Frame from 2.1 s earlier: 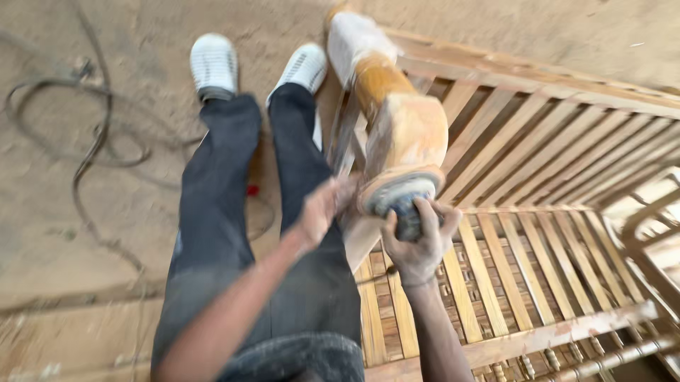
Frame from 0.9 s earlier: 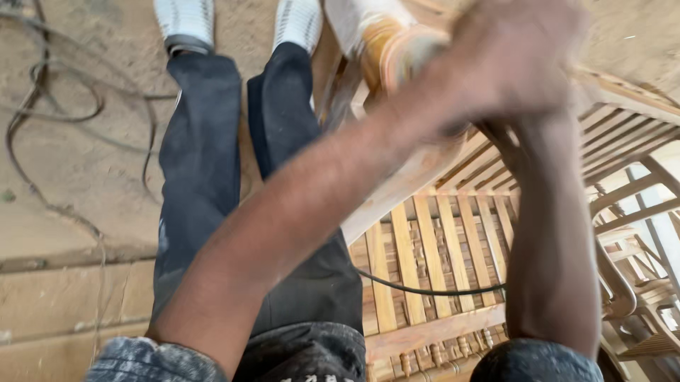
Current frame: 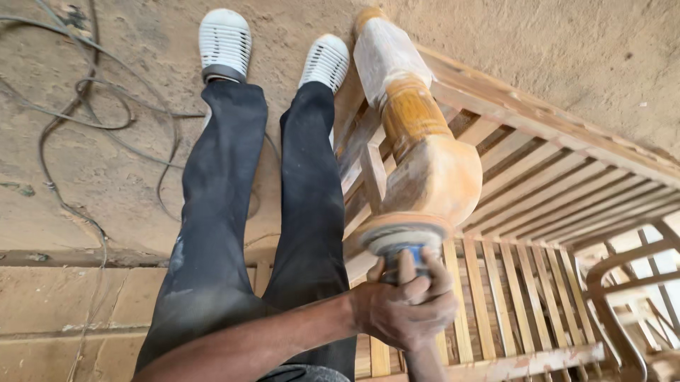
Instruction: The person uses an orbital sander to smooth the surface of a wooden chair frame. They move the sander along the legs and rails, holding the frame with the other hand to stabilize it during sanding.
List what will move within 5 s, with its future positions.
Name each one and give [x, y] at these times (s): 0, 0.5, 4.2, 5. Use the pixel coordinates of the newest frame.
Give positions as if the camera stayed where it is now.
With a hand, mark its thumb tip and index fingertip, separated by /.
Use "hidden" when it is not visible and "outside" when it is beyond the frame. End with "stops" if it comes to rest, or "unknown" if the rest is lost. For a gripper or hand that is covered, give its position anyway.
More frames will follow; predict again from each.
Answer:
corded disc sander: [404, 249] [442, 157] [403, 233] [433, 144]
left hand: [442, 275]/[445, 264] [533, 178]/[547, 172] [442, 290]/[447, 283] unknown
right hand: [411, 248]/[434, 252] [520, 152]/[524, 155] [430, 249]/[429, 248] [502, 194]/[497, 193]

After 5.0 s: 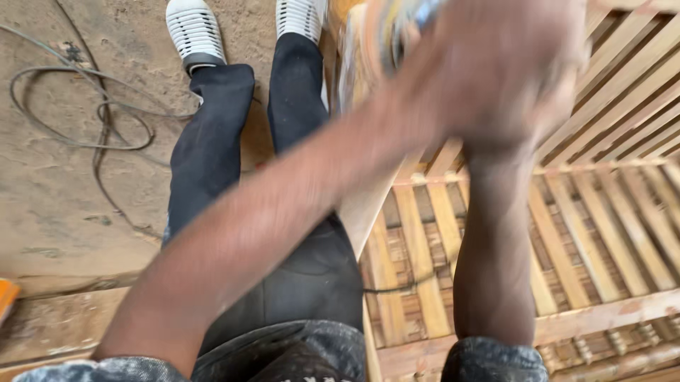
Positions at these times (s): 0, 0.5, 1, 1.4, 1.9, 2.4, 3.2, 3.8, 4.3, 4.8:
corded disc sander: [412, 27] [403, 201] outside [411, 50] [406, 148] outside [392, 137] [361, 50] [376, 201] [419, 17]
right hand: [524, 57]/[518, 60] [442, 225]/[443, 221] outside [504, 52]/[499, 85] [453, 150]/[453, 168] outside [431, 142]/[443, 149] [460, 38]/[482, 39] [402, 195]/[418, 198] [476, 67]/[503, 58]

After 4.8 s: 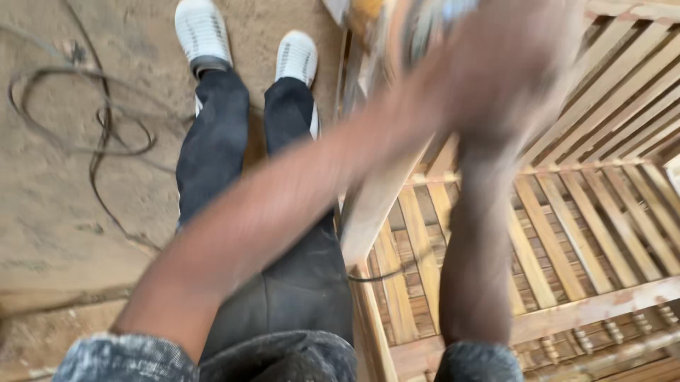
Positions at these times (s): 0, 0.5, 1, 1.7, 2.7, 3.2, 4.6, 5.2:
corded disc sander: [430, 27] [382, 202] [377, 71] [346, 179] [364, 159] [334, 227] [332, 232] [311, 248]
left hand: [495, 131]/[508, 118] [412, 232]/[422, 229] [414, 173]/[429, 172] [376, 42]/[387, 10] [377, 18]/[367, 30] [375, 28]/[378, 38] [359, 31]/[363, 20] outside
right hand: [483, 71]/[507, 63] [397, 198]/[414, 193] [387, 137]/[411, 125] [338, 183]/[361, 177] [358, 159]/[374, 161] [342, 222]/[348, 231] [341, 229]/[349, 238] [315, 236]/[321, 245]

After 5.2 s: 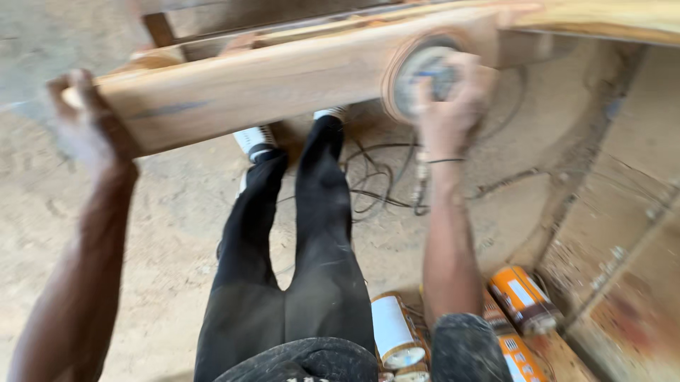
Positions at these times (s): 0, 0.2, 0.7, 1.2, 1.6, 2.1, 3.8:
corded disc sander: [430, 81] [345, 59] [419, 66] [524, 86] [517, 85] [272, 57] [390, 110]
left hand: [77, 87]/[85, 88] [64, 88]/[80, 87] [195, 105]/[140, 64] [380, 117]/[394, 50] [429, 105]/[446, 41] [141, 102]/[125, 69] [285, 12]/[254, 17]
right hand: [410, 73]/[430, 61] [321, 79]/[349, 72] [390, 85]/[415, 70] [527, 74]/[550, 76] [514, 76]/[541, 73] [251, 89]/[277, 43] [379, 122]/[398, 117]

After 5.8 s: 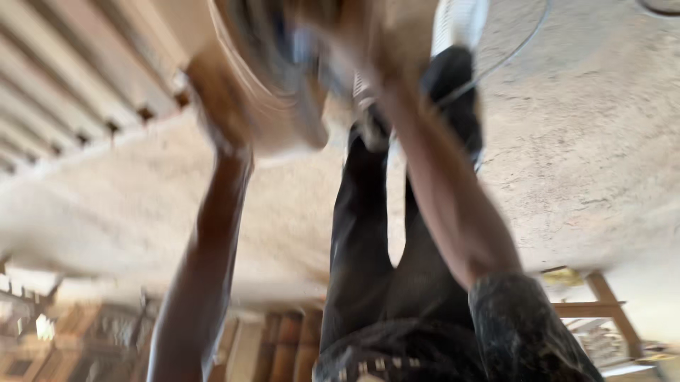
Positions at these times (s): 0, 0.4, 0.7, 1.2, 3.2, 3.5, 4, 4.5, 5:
corded disc sander: [292, 45] [328, 136] [316, 165] [308, 107] [318, 117] [326, 180] [321, 173] [305, 160] [286, 145]
left hand: [171, 86]/[193, 60] [166, 91]/[181, 61] [162, 86]/[181, 53] [150, 81]/[162, 43] [161, 86]/[143, 25] [147, 90]/[126, 23] [133, 54]/[141, 12] [138, 51]/[177, 31] [174, 69]/[201, 40]
right hand: [307, 60]/[304, 24] [333, 138]/[331, 111] [322, 181]/[329, 163] [316, 110]/[323, 81] [316, 109]/[328, 100] [315, 178]/[332, 163] [321, 189]/[328, 177] unknown

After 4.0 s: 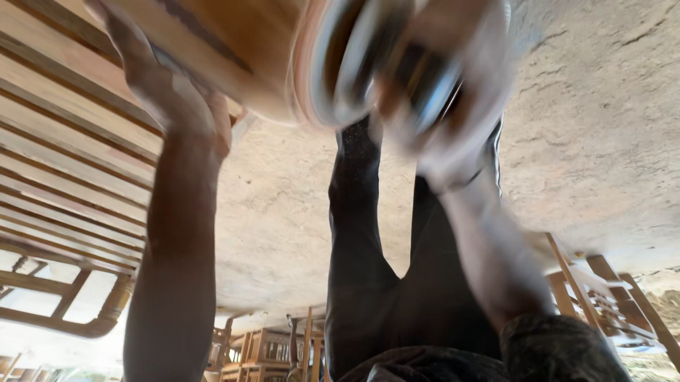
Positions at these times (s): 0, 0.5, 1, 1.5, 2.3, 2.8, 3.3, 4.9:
corded disc sander: [388, 64] [350, 47] [304, 27] outside outside outside outside hidden
left hand: [110, 38]/[122, 3] [92, 13]/outside outside outside outside outside outside [13, 20]/outside

